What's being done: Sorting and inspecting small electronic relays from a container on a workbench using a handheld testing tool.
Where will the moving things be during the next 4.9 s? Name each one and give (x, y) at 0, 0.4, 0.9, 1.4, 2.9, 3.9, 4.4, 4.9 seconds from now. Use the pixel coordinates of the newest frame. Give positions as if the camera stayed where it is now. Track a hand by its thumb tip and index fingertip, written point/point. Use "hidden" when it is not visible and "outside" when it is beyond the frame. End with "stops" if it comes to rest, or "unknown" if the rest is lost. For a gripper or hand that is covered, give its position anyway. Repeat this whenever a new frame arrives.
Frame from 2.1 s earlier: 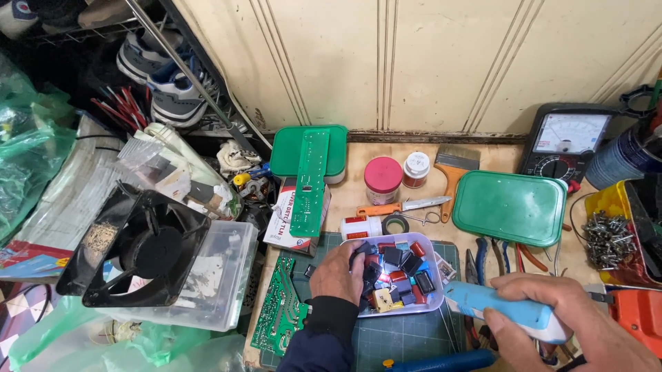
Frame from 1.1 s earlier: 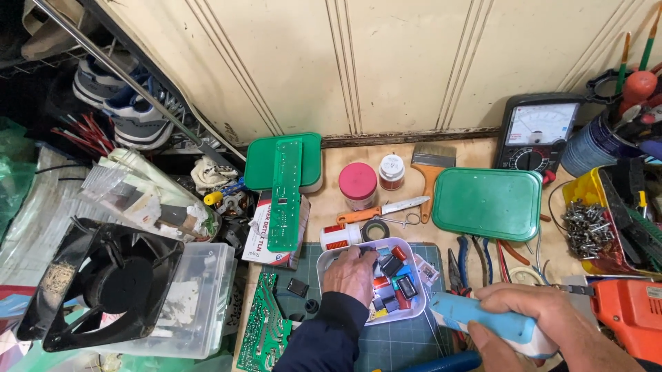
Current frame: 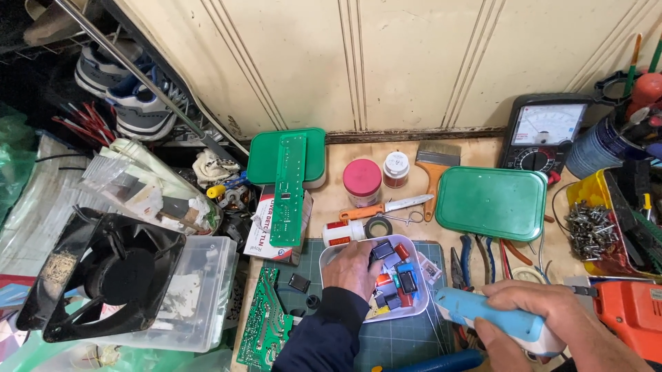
blue and white handheld flashlight: (496, 319) (494, 319) (492, 316) (495, 319) (494, 319) (482, 328) (477, 333) (472, 335)
left hand: (383, 261)/(372, 244) (378, 257)/(364, 263) (378, 266)/(378, 271) (388, 275)/(384, 261) (396, 290)/(383, 277) (393, 315)/(375, 280) stops
right hand: (488, 333)/(481, 300) (499, 343)/(487, 292) (486, 330)/(480, 284) (481, 329)/(479, 286) (488, 328)/(489, 290) (478, 347)/(479, 302) (469, 345)/(474, 308) (464, 348)/(471, 314)

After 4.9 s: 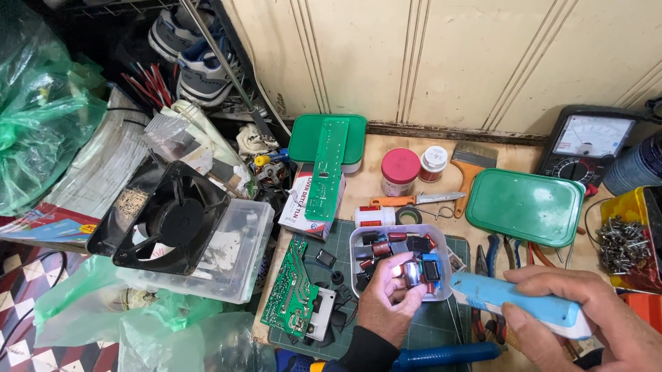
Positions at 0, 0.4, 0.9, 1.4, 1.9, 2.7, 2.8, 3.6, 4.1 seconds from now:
blue and white handheld flashlight: (517, 303) (513, 307) (510, 308) (508, 309) (507, 309) (508, 306) (506, 307) (503, 308) (509, 307)
right hand: (509, 314)/(518, 285) (502, 317)/(506, 286) (498, 313)/(502, 286) (494, 314)/(499, 287) (495, 313)/(502, 286) (497, 311)/(508, 285) (495, 313)/(505, 287) (492, 313)/(499, 290) (495, 310)/(509, 288)

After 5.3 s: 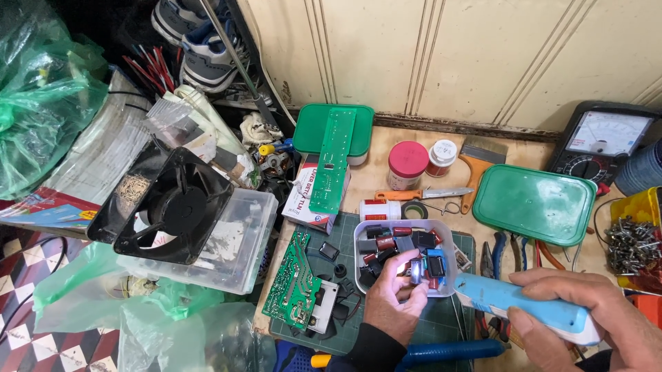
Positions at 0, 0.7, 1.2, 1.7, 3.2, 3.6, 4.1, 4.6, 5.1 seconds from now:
blue and white handheld flashlight: (523, 307) (522, 308) (508, 315) (511, 315) (518, 313) (518, 313) (513, 314) stops
left hand: (424, 284)/(414, 253) (437, 286)/(407, 264) (423, 283)/(395, 259) (433, 286)/(401, 263) (434, 282)/(401, 263) (430, 282)/(402, 259) (407, 282)/(410, 245) (412, 281)/(412, 260) (410, 282)/(416, 263)
right hand: (508, 313)/(526, 289) (509, 309)/(522, 289) (498, 328)/(502, 289) (498, 321)/(508, 290) (503, 320)/(519, 287) (504, 322)/(514, 286) (500, 326)/(508, 285) (497, 320)/(508, 293) (499, 330)/(506, 294)

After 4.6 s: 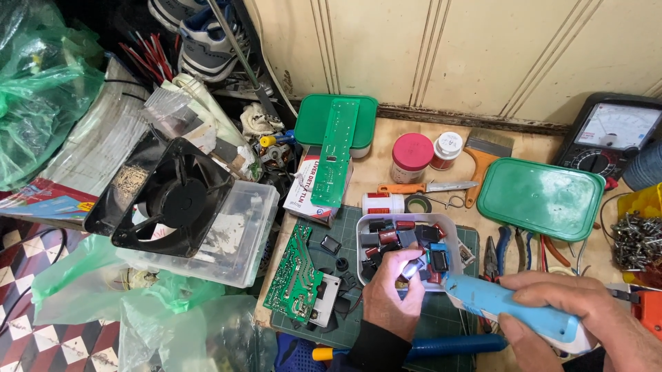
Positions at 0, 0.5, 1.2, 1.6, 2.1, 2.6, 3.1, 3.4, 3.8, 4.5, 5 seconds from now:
blue and white handheld flashlight: (515, 310) (516, 312) (515, 315) (515, 314) (534, 306) (546, 310) (534, 334) (530, 336) (583, 328) (537, 338) (530, 338)
dark glossy small component: (413, 268) (413, 269) (413, 270) (412, 269) (404, 266) (400, 245) hidden hidden hidden hidden hidden
dark brown small component: hidden hidden hidden hidden hidden hidden hidden hidden (427, 265) (429, 275) (417, 276)
left hand: (415, 274)/(415, 254) (413, 276)/(420, 256) (416, 279)/(421, 258) (415, 277)/(418, 256) (408, 273)/(409, 254) (417, 245)/(408, 238) (429, 252)/(425, 236) (425, 277)/(418, 271) (432, 272)/(426, 260) (427, 285)/(427, 265) (416, 290)/(414, 268)
right hand: (503, 316)/(515, 288) (505, 325)/(513, 289) (501, 327)/(514, 292) (501, 319)/(505, 299) (518, 304)/(537, 288) (526, 313)/(534, 281) (521, 348)/(513, 333) (515, 349)/(510, 334) (559, 327)/(574, 300) (531, 353)/(528, 321) (519, 357)/(525, 319)

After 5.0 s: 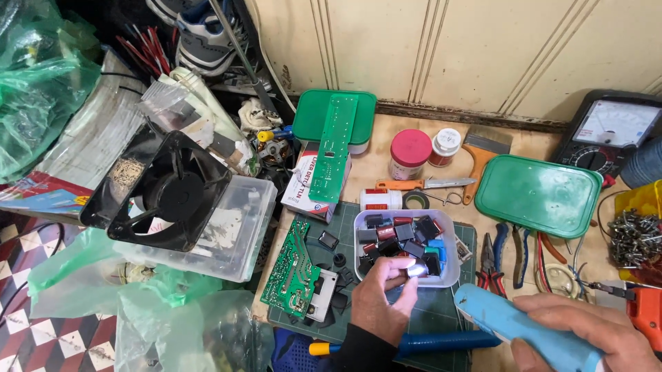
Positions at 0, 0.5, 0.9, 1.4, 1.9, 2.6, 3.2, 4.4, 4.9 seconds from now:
blue and white handheld flashlight: (525, 331) (515, 328) (517, 326) (516, 326) (517, 327) (512, 328) (516, 326) stops
right hand: (515, 349)/(522, 312) (504, 340)/(504, 312) (508, 342)/(505, 306) (506, 340)/(507, 310) (507, 342)/(505, 308) (505, 343)/(503, 308) (505, 336)/(506, 307) stops

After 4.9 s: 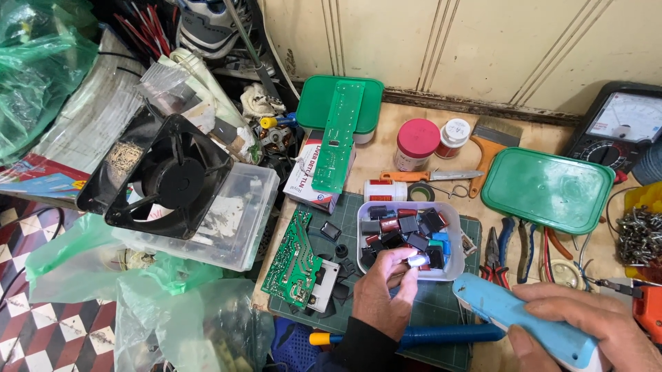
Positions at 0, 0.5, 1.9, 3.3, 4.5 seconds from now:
blue and white handheld flashlight: (524, 321) (526, 321) (523, 320) (524, 320) (618, 323)
dark brown small component: (417, 260) (418, 261) (418, 262) (419, 261) (427, 233)
left hand: (412, 273)/(413, 251) (413, 273)/(416, 252) (412, 274)/(418, 253) (414, 272)/(417, 252) (424, 232)/(413, 221)
right hand: (510, 330)/(516, 303) (510, 325)/(521, 301) (510, 327)/(518, 301) (510, 323)/(521, 300) (601, 326)/(623, 301)

